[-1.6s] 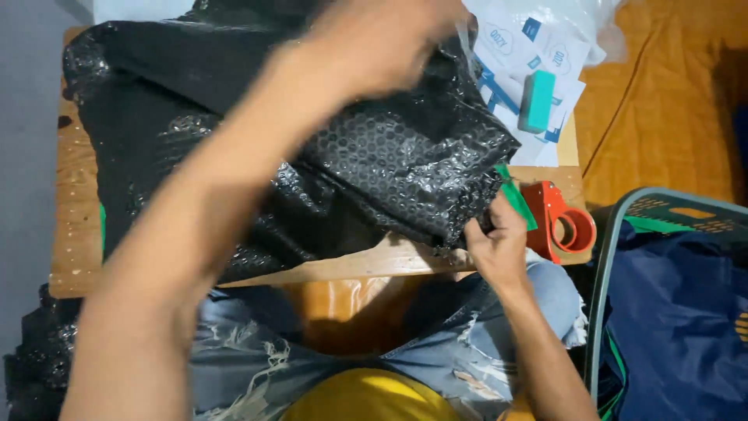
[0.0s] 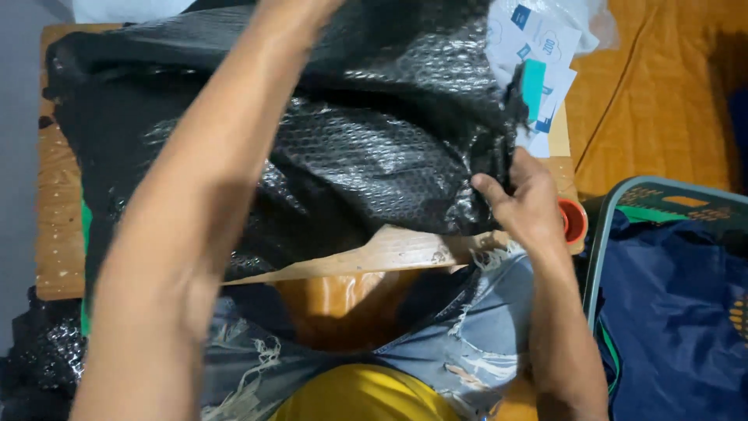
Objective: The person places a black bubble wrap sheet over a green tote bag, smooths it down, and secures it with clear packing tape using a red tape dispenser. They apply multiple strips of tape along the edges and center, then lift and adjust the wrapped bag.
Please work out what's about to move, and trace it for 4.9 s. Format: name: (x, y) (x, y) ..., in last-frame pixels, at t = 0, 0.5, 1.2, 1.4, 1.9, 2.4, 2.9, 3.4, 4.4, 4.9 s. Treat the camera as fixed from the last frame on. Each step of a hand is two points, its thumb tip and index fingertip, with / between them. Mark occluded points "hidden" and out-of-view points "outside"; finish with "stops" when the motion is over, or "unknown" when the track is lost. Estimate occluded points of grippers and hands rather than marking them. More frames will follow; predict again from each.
black bubble wrap sheet: (310, 129) (293, 143) (296, 153) (289, 137) (287, 159) (270, 162) (286, 160) (286, 144) (307, 138) (296, 128)
right hand: (466, 182)/(482, 169) (439, 200)/(477, 154) (474, 36)/(492, 8) outside (509, 122)/(510, 132) (496, 222)/(512, 187) (493, 107)/(502, 112) (429, 53)/(435, 53) (432, 46)/(447, 58) (459, 19)/(469, 28)

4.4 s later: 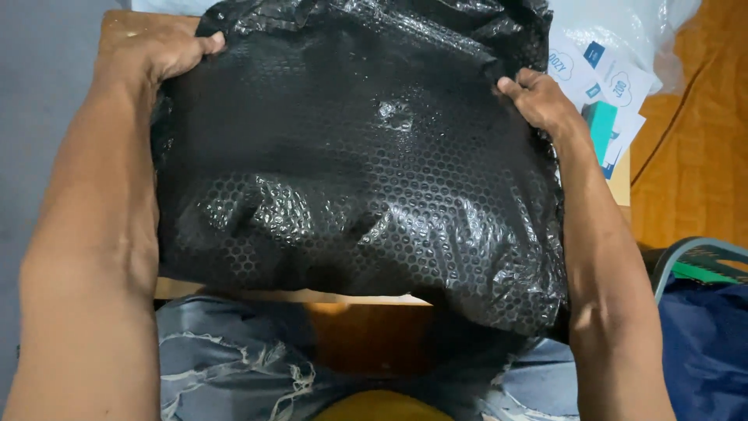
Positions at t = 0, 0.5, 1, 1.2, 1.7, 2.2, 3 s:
black bubble wrap sheet: (356, 158) (346, 146) (375, 47) (365, 117) (346, 222) (331, 216) (333, 215)
green tote bag: hidden hidden (403, 147) outside (44, 260) (195, 236) (348, 212)
left hand: (223, 34)/(217, 53) (177, 5)/outside unknown
right hand: (501, 78)/(512, 91) (535, 53)/(546, 65) outside (714, 152)/(734, 165) (639, 284)/(679, 290) (570, 288)/(604, 270) (607, 296)/(633, 266)

